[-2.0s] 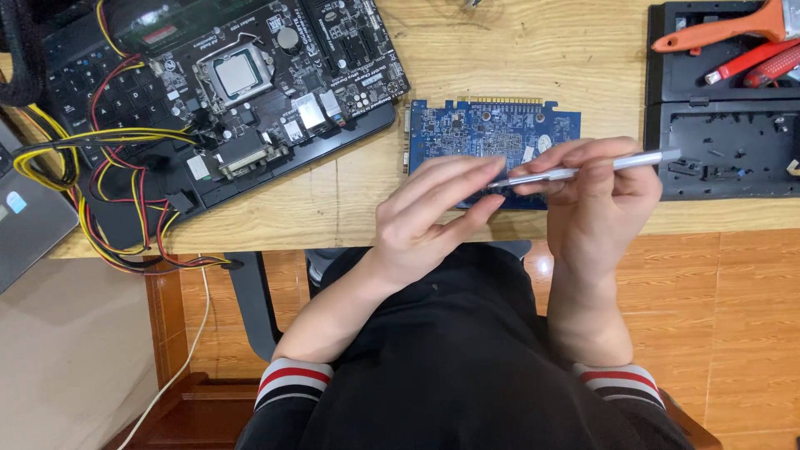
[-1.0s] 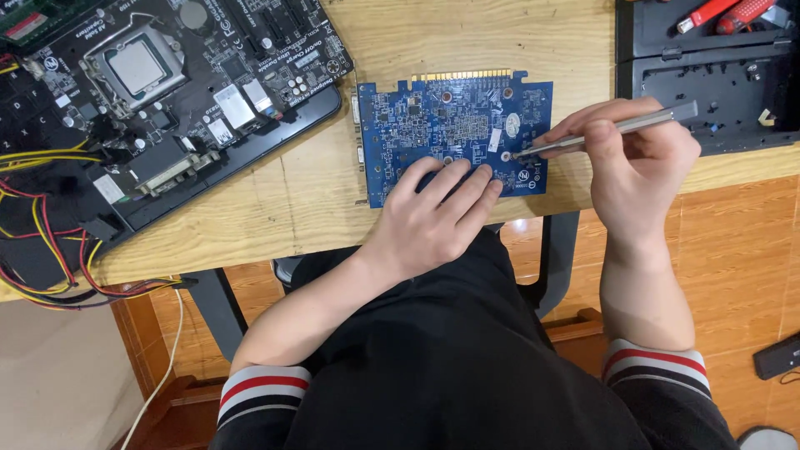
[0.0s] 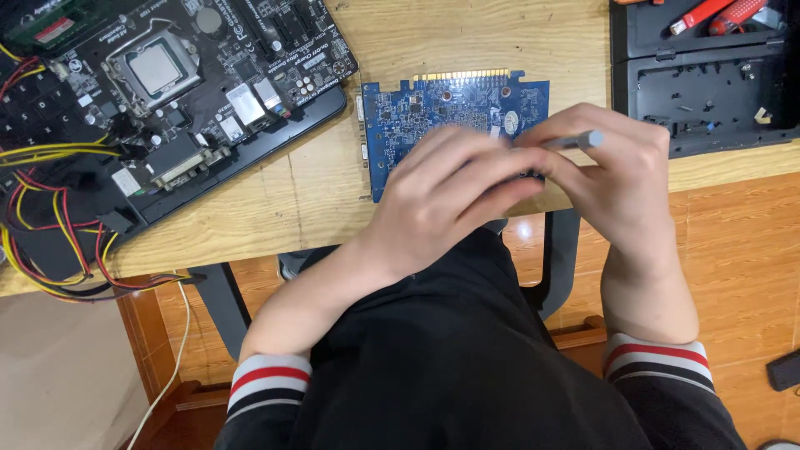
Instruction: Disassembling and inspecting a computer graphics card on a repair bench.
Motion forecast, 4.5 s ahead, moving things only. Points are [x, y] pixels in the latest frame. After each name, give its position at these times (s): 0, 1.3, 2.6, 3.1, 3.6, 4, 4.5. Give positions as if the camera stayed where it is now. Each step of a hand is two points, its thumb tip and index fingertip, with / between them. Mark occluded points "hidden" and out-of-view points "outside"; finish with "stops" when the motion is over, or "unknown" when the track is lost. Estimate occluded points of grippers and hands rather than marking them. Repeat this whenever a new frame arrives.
left hand: [539, 200]/[534, 154] [594, 179]/[626, 144] [593, 196]/[625, 156] [593, 192]/[625, 145] [590, 197]/[622, 157] [589, 191]/[614, 154] [587, 198]/[612, 165]
right hand: [518, 152]/[534, 139] [545, 157]/[574, 127] [545, 158]/[553, 136] [540, 158]/[569, 133] [536, 154]/[554, 129] [538, 154]/[569, 134] [537, 165]/[546, 134]

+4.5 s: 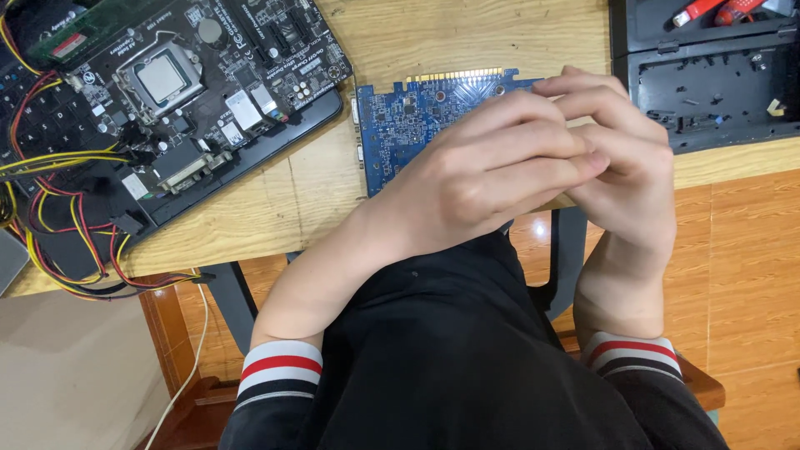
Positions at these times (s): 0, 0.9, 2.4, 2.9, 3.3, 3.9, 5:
left hand: [572, 197]/[593, 165] [438, 152]/[432, 126] [491, 39]/[489, 17] [496, 42]/[498, 15] [499, 45]/[499, 20] [508, 103]/[511, 60] [489, 145]/[488, 114]
right hand: [524, 165]/[532, 135] [521, 83]/[518, 69] [468, 66]/[475, 40] [468, 72]/[479, 36] [466, 77]/[471, 47] [483, 101]/[501, 90] [467, 160]/[469, 115]

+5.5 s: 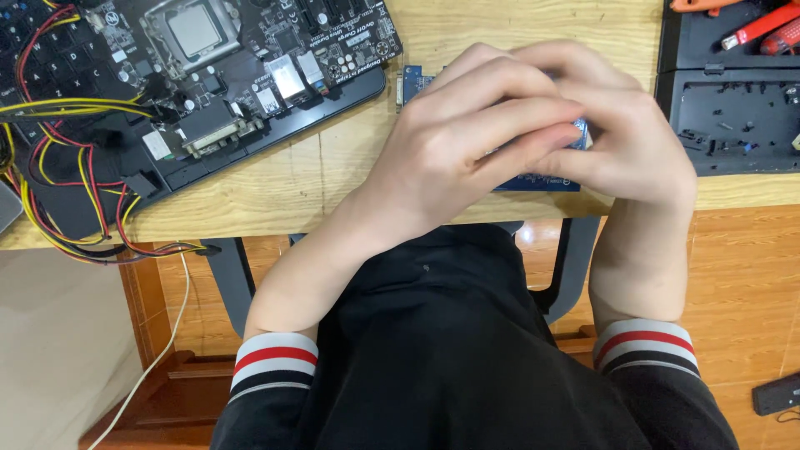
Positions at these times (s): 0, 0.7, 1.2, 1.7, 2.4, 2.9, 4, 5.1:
left hand: [569, 143]/[575, 111] [565, 143]/[573, 111] [568, 148]/[575, 116] [677, 44]/[687, 12] [662, 22]/[655, 11] [661, 42]/[672, 8] [657, 33]/[663, 15] [648, 30]/[635, 25]
right hand: [516, 142]/[539, 111] [521, 153]/[517, 117] [510, 154]/[517, 119] [599, 71]/[620, 61] [593, 54]/[608, 36] [592, 59]/[599, 38] [590, 69]/[605, 29] [589, 66]/[602, 24]

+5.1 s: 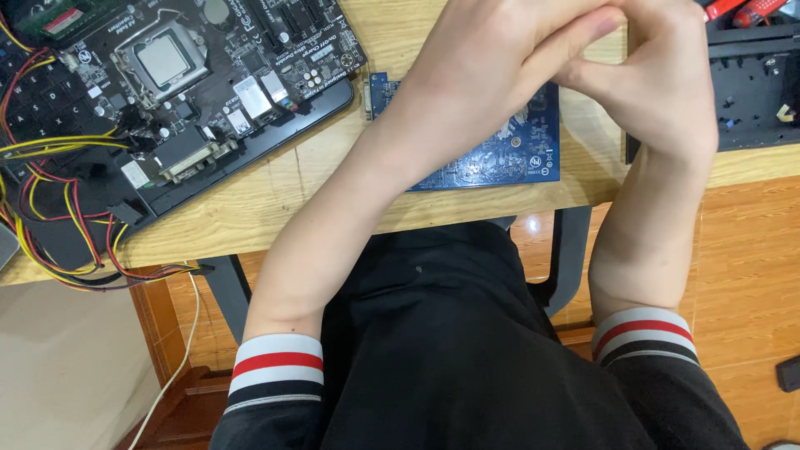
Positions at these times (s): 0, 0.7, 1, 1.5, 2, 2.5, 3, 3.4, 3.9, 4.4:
blue graphics card with black fan: [500, 153] [500, 153] [500, 153] [500, 153] [482, 134] [503, 105] [488, 119] [485, 125] [474, 125] [471, 126]
silver precision screwdriver: hidden hidden hidden hidden [695, 49] [743, 17] [613, 85] [592, 121] [645, 114] [644, 124]
left hand: [608, 29]/[598, 23] [605, 34]/[615, 9] [605, 39]/[615, 13] [618, 44]/[624, 24] [477, 200]/[510, 93] [473, 148]/[506, 72] [454, 76]/[475, 87] [480, 198]/[471, 58] [456, 183]/[490, 102] [451, 184]/[490, 105]
right hand: [563, 63]/[572, 20] [550, 75]/[565, 30] [557, 60]/[576, 35] [561, 54]/[589, 38] [698, 58]/[702, 38] [701, 73]/[710, 58] [588, 92]/[582, 104] [558, 123]/[573, 160] [624, 114]/[603, 115] [646, 109]/[617, 123]

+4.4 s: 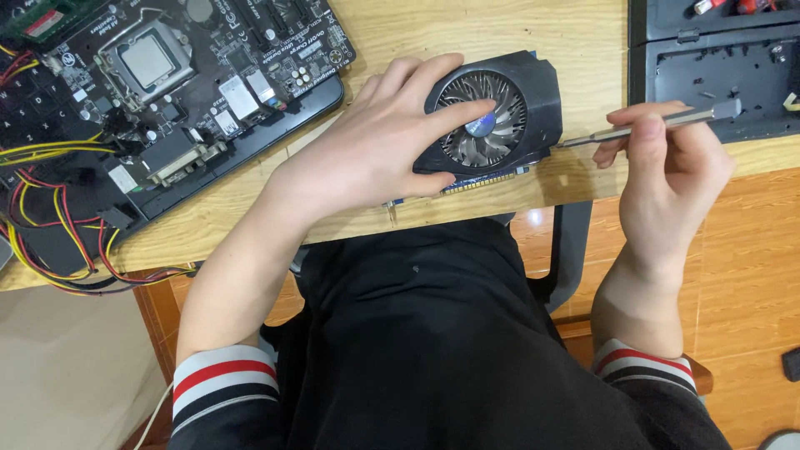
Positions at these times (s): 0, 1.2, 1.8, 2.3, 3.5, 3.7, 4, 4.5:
blue graphics card with black fan: [468, 127] [486, 151] stops
silver precision screwdriver: [648, 126] [591, 95] [569, 85] [576, 65] [585, 69] [581, 69] [578, 66] [584, 67]
left hand: [446, 184]/[488, 104] [484, 179]/[492, 143] [482, 177]/[492, 147] [505, 128]/[514, 84] [580, 89]/[584, 70] [581, 90]/[591, 65] [586, 86]/[588, 63] [592, 84]/[595, 67]
right hand: [650, 111]/[619, 125] [584, 86]/[588, 80] [567, 87]/[569, 80] [535, 87]/[561, 62] [519, 93]/[546, 53] [516, 91]/[548, 57] [512, 95]/[544, 59] [523, 92]/[548, 49]

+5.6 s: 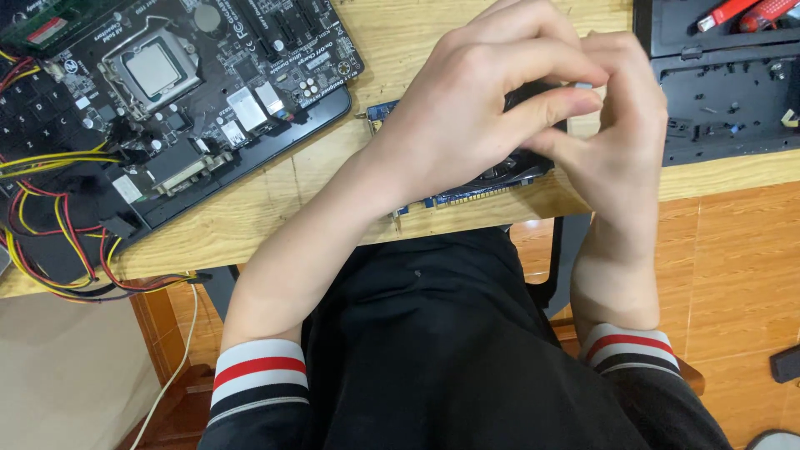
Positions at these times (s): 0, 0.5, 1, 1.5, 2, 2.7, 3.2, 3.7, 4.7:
silver precision screwdriver: [581, 86] [572, 95] [580, 98] [564, 97] [571, 85] [568, 81] [572, 110] [582, 97] [580, 100]
left hand: [587, 100]/[594, 75] [578, 113]/[584, 92] [585, 119]/[588, 91] [516, 167]/[506, 133] [511, 183]/[508, 143] [513, 181]/[508, 145] [514, 181]/[508, 145] [513, 179]/[504, 146] [492, 159]/[490, 108]
right hand: [518, 121]/[546, 80] [534, 116]/[545, 84] [517, 136]/[538, 90] [541, 117]/[562, 74] [544, 102]/[556, 77] [544, 99]/[553, 73] [542, 115]/[531, 98] [546, 109]/[548, 89] [552, 107]/[562, 89]

